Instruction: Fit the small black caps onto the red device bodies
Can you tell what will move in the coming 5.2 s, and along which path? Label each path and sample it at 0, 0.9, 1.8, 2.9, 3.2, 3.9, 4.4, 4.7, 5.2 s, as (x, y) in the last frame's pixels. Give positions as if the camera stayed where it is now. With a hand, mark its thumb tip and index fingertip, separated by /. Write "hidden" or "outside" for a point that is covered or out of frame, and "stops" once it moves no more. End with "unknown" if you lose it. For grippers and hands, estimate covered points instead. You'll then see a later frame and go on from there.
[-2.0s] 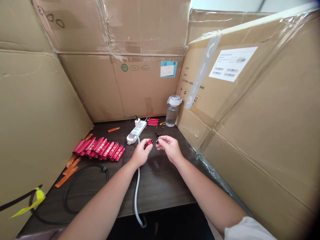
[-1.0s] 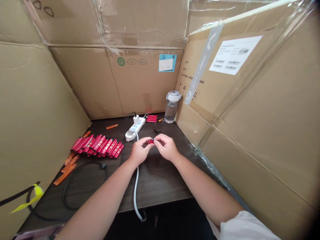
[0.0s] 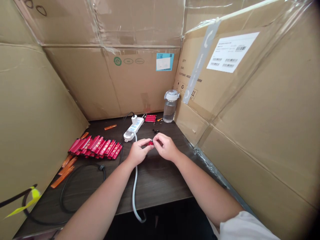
red device body: (150, 144) (151, 147) (151, 145) (144, 142) (144, 143) (146, 141) stops
small black cap: (154, 131) (154, 131) (154, 131) (154, 132) (153, 133) (150, 138) stops
left hand: (154, 146)/(154, 143) (155, 147)/(155, 143) (155, 148)/(157, 144) (149, 142)/(147, 141) (149, 143)/(147, 141) (151, 143)/(150, 141) (152, 144)/(151, 141) stops
right hand: (155, 141)/(154, 144) (155, 144)/(152, 144) (156, 146)/(153, 146) (154, 136)/(154, 130) (153, 134)/(152, 134) (152, 137)/(152, 135) (150, 141)/(149, 139) stops

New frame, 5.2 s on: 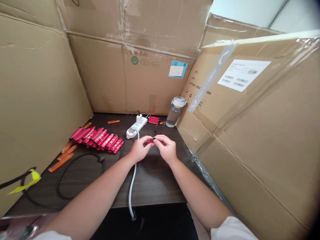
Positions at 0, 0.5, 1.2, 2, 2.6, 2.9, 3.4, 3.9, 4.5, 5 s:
red device body: (151, 141) (151, 141) (144, 143) (147, 148) (147, 146) stops
small black cap: (155, 132) (155, 132) (155, 132) (160, 132) (155, 139) (152, 144) (157, 166) (163, 191) (160, 189) (156, 165)
left hand: (155, 143)/(156, 140) (154, 143)/(155, 140) (150, 142)/(145, 148) (150, 148)/(147, 152) (150, 146)/(146, 148) (150, 147)/(147, 148) (149, 146)/(146, 147) (147, 144)/(143, 145) (147, 143)/(143, 144) (149, 143)/(146, 146)
right hand: (155, 140)/(154, 139) (155, 141)/(153, 139) (160, 138)/(159, 135) (159, 135)/(159, 131) (159, 136)/(159, 136) (155, 144)/(154, 141) (151, 144)/(149, 143) (157, 149)/(156, 150) (161, 191)/(160, 190) (155, 136)/(158, 135)

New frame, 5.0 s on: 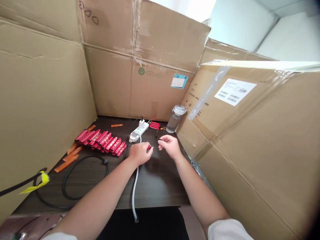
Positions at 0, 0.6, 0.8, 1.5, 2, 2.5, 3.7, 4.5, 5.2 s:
red device body: (149, 148) (149, 148) (149, 148) (150, 148) (151, 149) (148, 147) (144, 145) (140, 146) (137, 142)
small black cap: (158, 168) (154, 146) (154, 146) hidden hidden hidden hidden hidden hidden
left hand: (152, 148)/(148, 150) (152, 148)/(148, 150) (151, 148)/(148, 150) (151, 149)/(149, 150) (151, 150)/(150, 150) (150, 148)/(149, 143) (146, 134)/(147, 140) (142, 135)/(145, 141) (135, 133)/(142, 135)
right hand: (158, 141)/(160, 140) (156, 146)/(156, 144) (154, 147)/(155, 145) (153, 148)/(151, 147) (152, 148)/(150, 150) (154, 145)/(149, 145) (160, 140)/(155, 143) (153, 149)/(152, 148) (151, 148)/(151, 151)

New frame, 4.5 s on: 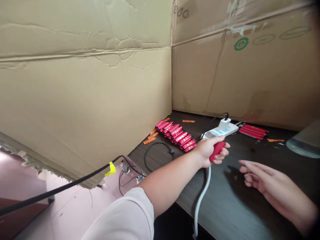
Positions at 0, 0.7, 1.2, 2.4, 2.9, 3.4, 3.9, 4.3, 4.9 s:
red device body: (217, 151) (213, 144) (222, 140) (217, 141) (222, 147) (224, 148) (223, 144) (189, 120) (171, 124)
left hand: (224, 137)/(228, 146) (212, 131)/(223, 137) (220, 130)/(231, 134) (218, 131)/(219, 145) (227, 137)/(226, 150) (230, 140)/(226, 152) (226, 135)/(225, 150) (192, 121)/(192, 117) (172, 126)/(170, 125)
right hand: (242, 163)/(240, 162) (240, 162)/(236, 166) (241, 161)/(240, 170) stops

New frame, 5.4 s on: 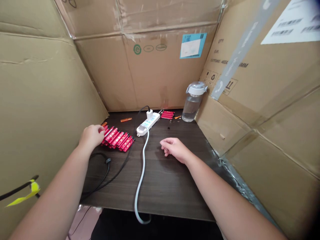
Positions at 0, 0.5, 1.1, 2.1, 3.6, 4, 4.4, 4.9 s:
bunch of red device bodies: hidden hidden (117, 139) (117, 139) hidden (120, 139) (126, 138) (125, 127)
left hand: (103, 133)/(104, 132) (127, 130)/(122, 137) (197, 210)/(178, 208) (180, 150)/(186, 134) (120, 128)/(114, 125) (124, 142)/(117, 132) (128, 142)/(122, 131) (126, 133)/(123, 123)
right hand: (159, 143)/(162, 147) (159, 140)/(161, 146) (178, 127)/(184, 141) unknown

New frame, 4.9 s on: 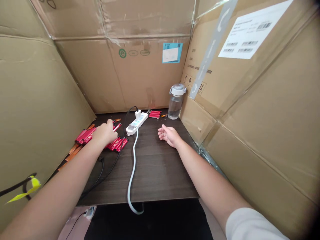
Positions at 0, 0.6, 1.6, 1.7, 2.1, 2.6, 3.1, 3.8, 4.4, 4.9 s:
bunch of red device bodies: (115, 127) (155, 135) (146, 137) (147, 138) (147, 138) (147, 138) (147, 138) (148, 138) (147, 136) (149, 135)
left hand: (116, 133)/(112, 124) (156, 141)/(155, 130) (153, 136)/(149, 133) (154, 137)/(151, 137) (153, 138)/(151, 139) (153, 139)/(154, 137) (152, 140)/(154, 136) unknown
right hand: (162, 125)/(160, 130) (160, 125)/(156, 131) (153, 132)/(156, 138) (152, 133)/(153, 137) (153, 132)/(152, 135) (155, 132)/(152, 131) (155, 132)/(151, 131) (156, 132)/(152, 132) (155, 132)/(154, 133) (156, 134)/(154, 137)

